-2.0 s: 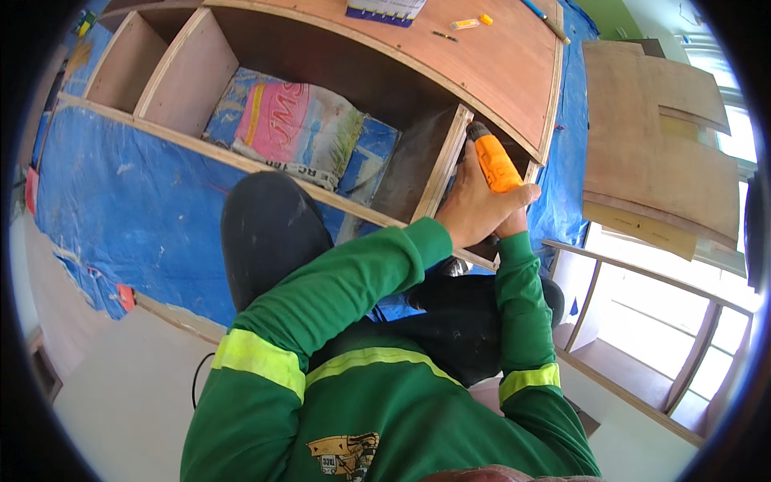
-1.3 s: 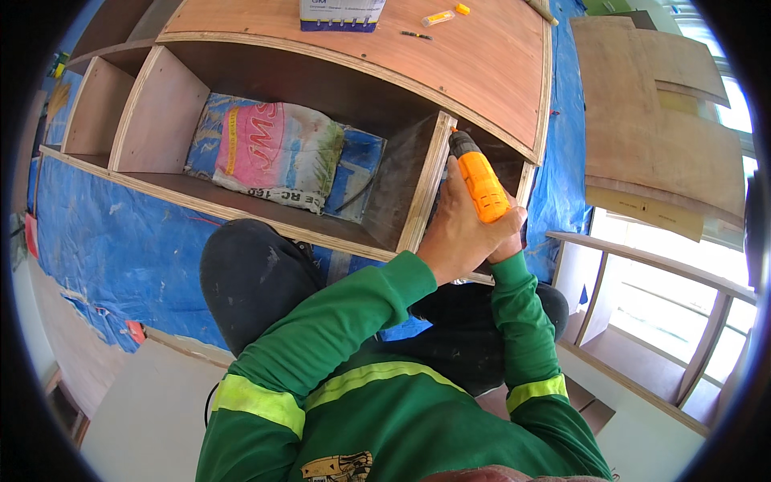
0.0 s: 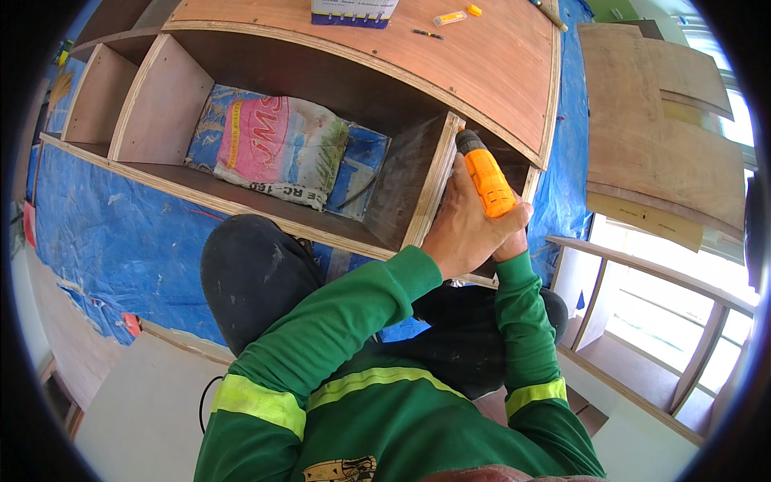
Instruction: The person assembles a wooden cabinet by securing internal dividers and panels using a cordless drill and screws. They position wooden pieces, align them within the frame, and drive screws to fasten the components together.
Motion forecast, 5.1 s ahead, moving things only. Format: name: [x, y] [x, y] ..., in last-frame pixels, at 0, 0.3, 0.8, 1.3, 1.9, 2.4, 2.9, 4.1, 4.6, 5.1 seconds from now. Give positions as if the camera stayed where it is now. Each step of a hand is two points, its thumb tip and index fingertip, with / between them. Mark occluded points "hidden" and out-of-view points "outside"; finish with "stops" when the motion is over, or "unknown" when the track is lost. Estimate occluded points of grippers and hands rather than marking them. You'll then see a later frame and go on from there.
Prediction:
orange cordless drill: [487, 177] [482, 174] [484, 175] [504, 205] [578, 221] [631, 288] [609, 297] [547, 239] [545, 230] [585, 269]
left hand: [524, 212]/[455, 152] [520, 206]/[459, 150] [521, 211]/[459, 152] [534, 256]/[480, 174] [498, 239]/[489, 184] [438, 131]/[428, 113] [432, 96]/[408, 90] [411, 246]/[386, 176] [410, 240]/[390, 177] [422, 226]/[407, 172]
right hand: [465, 203]/[474, 176] [462, 199]/[470, 170] [463, 201]/[471, 172] [474, 225]/[487, 194] [546, 222]/[561, 193] [654, 273]/[651, 257] [646, 281]/[645, 267] [525, 264]/[517, 244] [523, 249]/[517, 231] [559, 271]/[560, 252]

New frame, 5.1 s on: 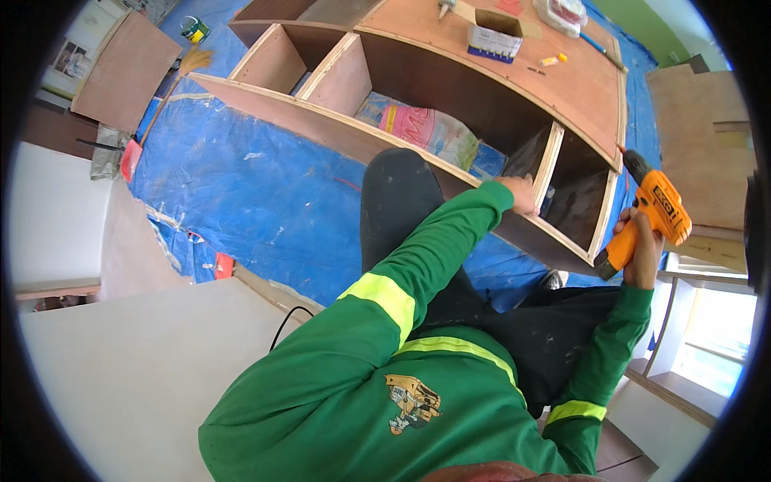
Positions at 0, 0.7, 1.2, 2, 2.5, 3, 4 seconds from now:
orange cordless drill: [651, 211] [516, 102] [332, 146] [317, 61] [318, 52] stops
left hand: [534, 216]/[524, 177] [516, 183]/[503, 107] [352, 131]/[362, 119] [330, 47]/[330, 51] [333, 40]/[331, 46] [332, 41]/[331, 47] [338, 47]/[333, 50]
right hand: [633, 211]/[633, 205] [487, 145]/[526, 111] [392, 210]/[379, 144] [501, 166]/[506, 152] stops

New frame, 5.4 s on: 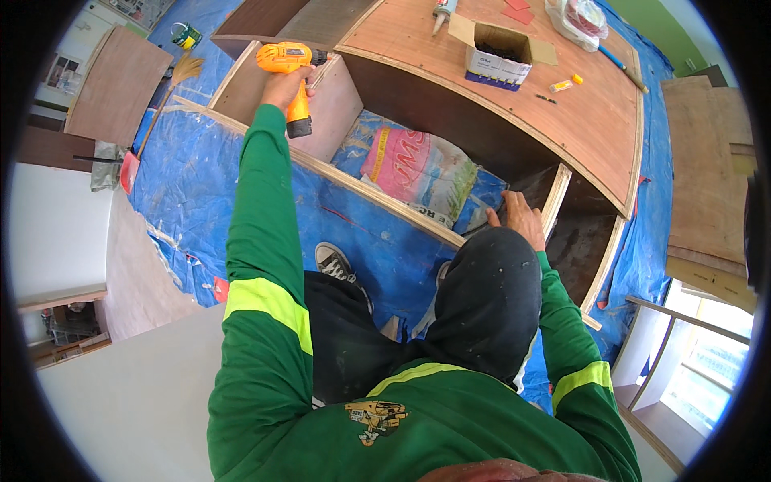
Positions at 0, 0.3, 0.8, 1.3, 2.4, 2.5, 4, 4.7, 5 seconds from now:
orange cordless drill: [290, 69] [291, 64] [285, 67] [288, 66] [311, 53] [313, 55] [288, 80] [290, 76] [289, 74]

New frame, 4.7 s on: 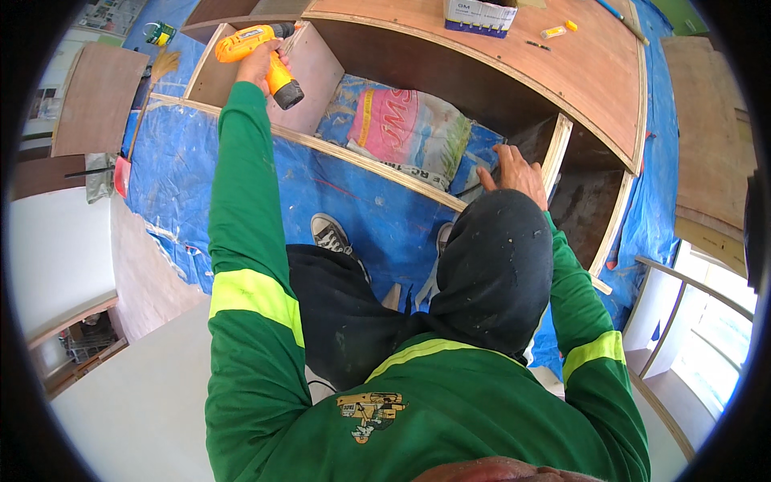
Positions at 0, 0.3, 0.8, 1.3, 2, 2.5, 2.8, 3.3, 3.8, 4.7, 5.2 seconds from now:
orange cordless drill: [259, 52] [258, 50] [259, 50] [260, 50] [260, 51] [260, 51] [259, 52] [261, 52] [261, 52] [265, 50] [167, 99]
left hand: [282, 39]/[279, 48] [285, 39]/[281, 46] [286, 38]/[281, 43] [287, 37]/[282, 45] [287, 36]/[282, 44] [287, 38]/[282, 43] [286, 38]/[281, 43] [283, 39]/[278, 44] [282, 39]/[279, 44] [287, 39]/[284, 43] [183, 76]/[187, 73]

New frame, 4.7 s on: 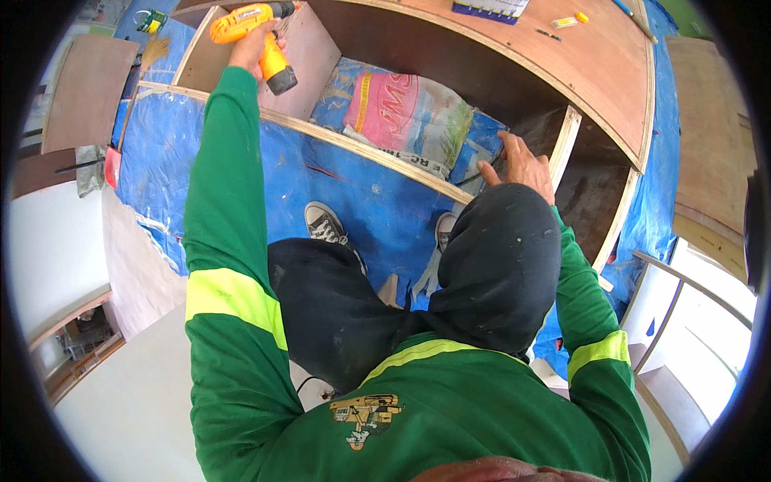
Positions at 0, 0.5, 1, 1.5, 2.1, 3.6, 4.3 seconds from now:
orange cordless drill: [254, 33] [149, 89] [306, 92] [377, 97] [265, 31] [274, 26] [393, 105]
left hand: [278, 20]/[275, 25] [165, 64]/[171, 60] [316, 67]/[360, 57] [333, 169]/[337, 85] [217, 70]/[212, 62] [251, 67]/[254, 62] [263, 77]/[247, 73]
right hand: [483, 165]/[505, 136] [480, 160]/[500, 132] [358, 189]/[393, 45] [324, 133]/[343, 87] [249, 57]/[261, 53] [269, 51]/[280, 49] [373, 98]/[370, 97]

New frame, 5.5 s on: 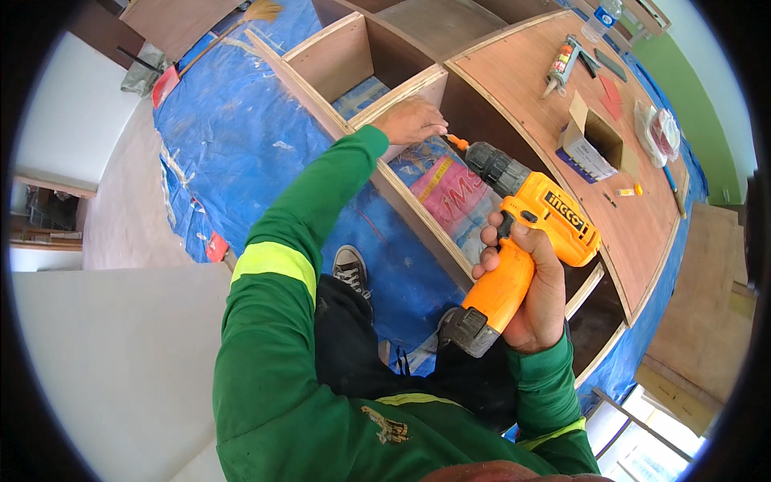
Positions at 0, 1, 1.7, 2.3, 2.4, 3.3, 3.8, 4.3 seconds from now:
orange cordless drill: [528, 235] [561, 198] outside outside outside outside outside outside
left hand: [441, 133]/[443, 127] [298, 176]/[303, 154] [290, 265]/[267, 264] [288, 271]/[267, 267] stops
right hand: [520, 226]/[500, 215] [523, 189]/[523, 170] outside outside outside [355, 1]/outside outside outside

